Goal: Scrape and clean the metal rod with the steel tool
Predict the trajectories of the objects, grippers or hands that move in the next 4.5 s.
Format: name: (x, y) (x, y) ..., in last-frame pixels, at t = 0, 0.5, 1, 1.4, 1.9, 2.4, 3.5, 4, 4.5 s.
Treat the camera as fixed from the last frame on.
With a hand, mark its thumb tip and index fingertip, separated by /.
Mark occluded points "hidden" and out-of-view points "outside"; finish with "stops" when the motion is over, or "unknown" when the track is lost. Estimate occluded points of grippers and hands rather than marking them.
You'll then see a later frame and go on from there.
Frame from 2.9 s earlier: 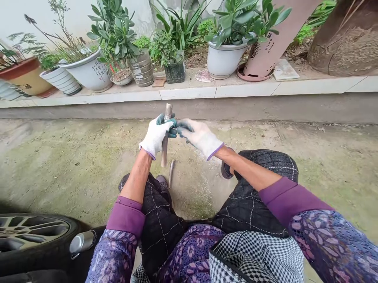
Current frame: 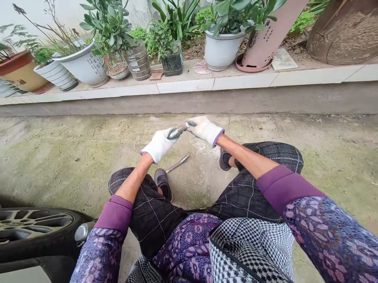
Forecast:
metal rod with a thick cylindrical end: (169, 137) (164, 145) (162, 135) (167, 143) (159, 144) (162, 135) (165, 145) (158, 144) (162, 137)
right hand: (185, 127)/(184, 131) (182, 136)/(183, 134) (179, 141)/(179, 141) (186, 127)/(184, 128) (181, 137)/(182, 137) (178, 140)/(179, 142) (184, 129)/(183, 130) (178, 140)/(180, 142) (178, 138)/(178, 139)

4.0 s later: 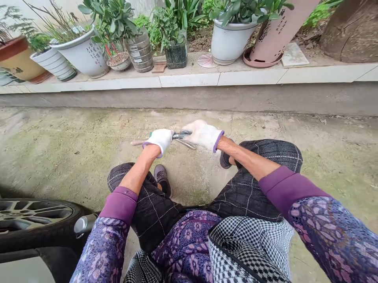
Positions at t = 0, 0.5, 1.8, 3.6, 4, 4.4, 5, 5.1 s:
metal rod with a thick cylindrical end: (159, 139) (164, 132) (169, 131) (162, 135) (167, 140) (164, 133) (167, 132) (163, 133)
left hand: (178, 135)/(174, 138) (175, 129)/(176, 130) (178, 130)/(179, 128) (170, 132)/(172, 133) (178, 138)/(179, 139) (174, 129)/(175, 130) stops
right hand: (180, 136)/(182, 138) (180, 134)/(180, 135) (187, 123)/(185, 125) (179, 136)/(179, 136) (188, 127)/(184, 130) (180, 135)/(179, 134) (184, 127)/(183, 130) (181, 133)/(181, 134)

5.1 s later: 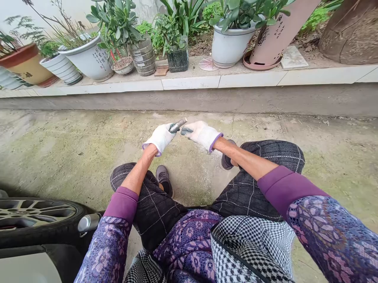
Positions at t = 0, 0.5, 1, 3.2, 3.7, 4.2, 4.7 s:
metal rod with a thick cylindrical end: (166, 134) (168, 138) (162, 139) hidden (164, 139) (171, 143) (175, 135)
left hand: (176, 130)/(177, 131) (177, 138)/(179, 138) (172, 136)/(174, 136) unknown
right hand: (183, 134)/(183, 135) (190, 125)/(187, 127) (184, 137)/(184, 140) (182, 138)/(181, 139) (187, 138)/(186, 138) (187, 138)/(186, 137) (183, 130)/(187, 128)

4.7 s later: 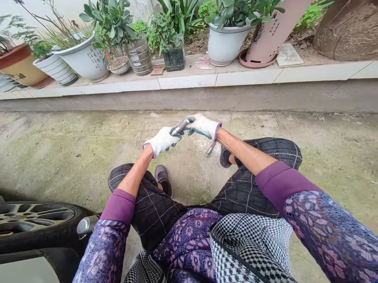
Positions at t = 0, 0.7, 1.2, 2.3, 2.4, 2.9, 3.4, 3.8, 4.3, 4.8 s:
metal rod with a thick cylindrical end: (172, 134) (171, 130) (171, 130) (173, 125) (173, 125) (172, 126) (171, 124) (171, 124) stops
right hand: (180, 129)/(184, 128) (182, 125)/(184, 126) (178, 126)/(184, 126) (180, 120)/(188, 122) (181, 121)/(186, 123) (183, 124)/(183, 124) (183, 121)/(181, 117) (183, 121)/(184, 119) (184, 117)/(186, 117) (184, 121)/(190, 122)

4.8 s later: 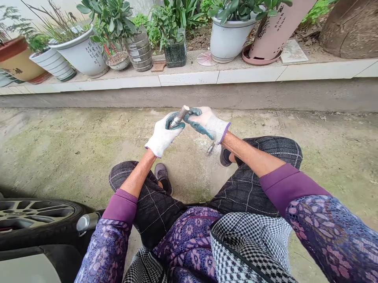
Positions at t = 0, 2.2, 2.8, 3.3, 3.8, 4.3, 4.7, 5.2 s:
metal rod with a thick cylindrical end: (175, 123) (171, 127) (172, 132) (169, 135) (164, 130) (170, 132) (162, 135) (163, 132)
left hand: (183, 127)/(180, 118) (185, 128)/(183, 124) (187, 137)/(185, 134) (177, 136)/(178, 136) (174, 128)/(174, 125) (181, 129)/(181, 129) (172, 134)/(174, 134) (173, 128)/(174, 129)
right hand: (185, 119)/(191, 120) (193, 133)/(192, 136) (193, 125)/(190, 128) (191, 131)/(191, 132) (183, 137)/(184, 140) (190, 128)/(189, 130) (187, 131)/(187, 134) (183, 138)/(184, 141)

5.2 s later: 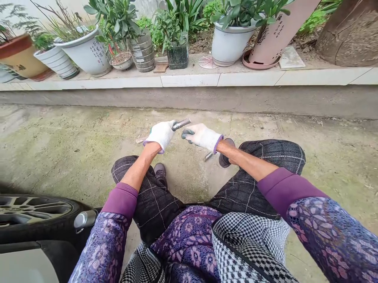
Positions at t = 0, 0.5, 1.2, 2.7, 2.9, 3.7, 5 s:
metal rod with a thick cylindrical end: (164, 131) (172, 133) (172, 132) (168, 131) (168, 132) (168, 134) (168, 126)
left hand: (174, 128)/(174, 129) (181, 131)/(182, 131) (179, 131)/(180, 130) (177, 129)/(177, 129) unknown
right hand: (184, 137)/(184, 141) (193, 125)/(190, 127) (193, 122)/(190, 125) unknown

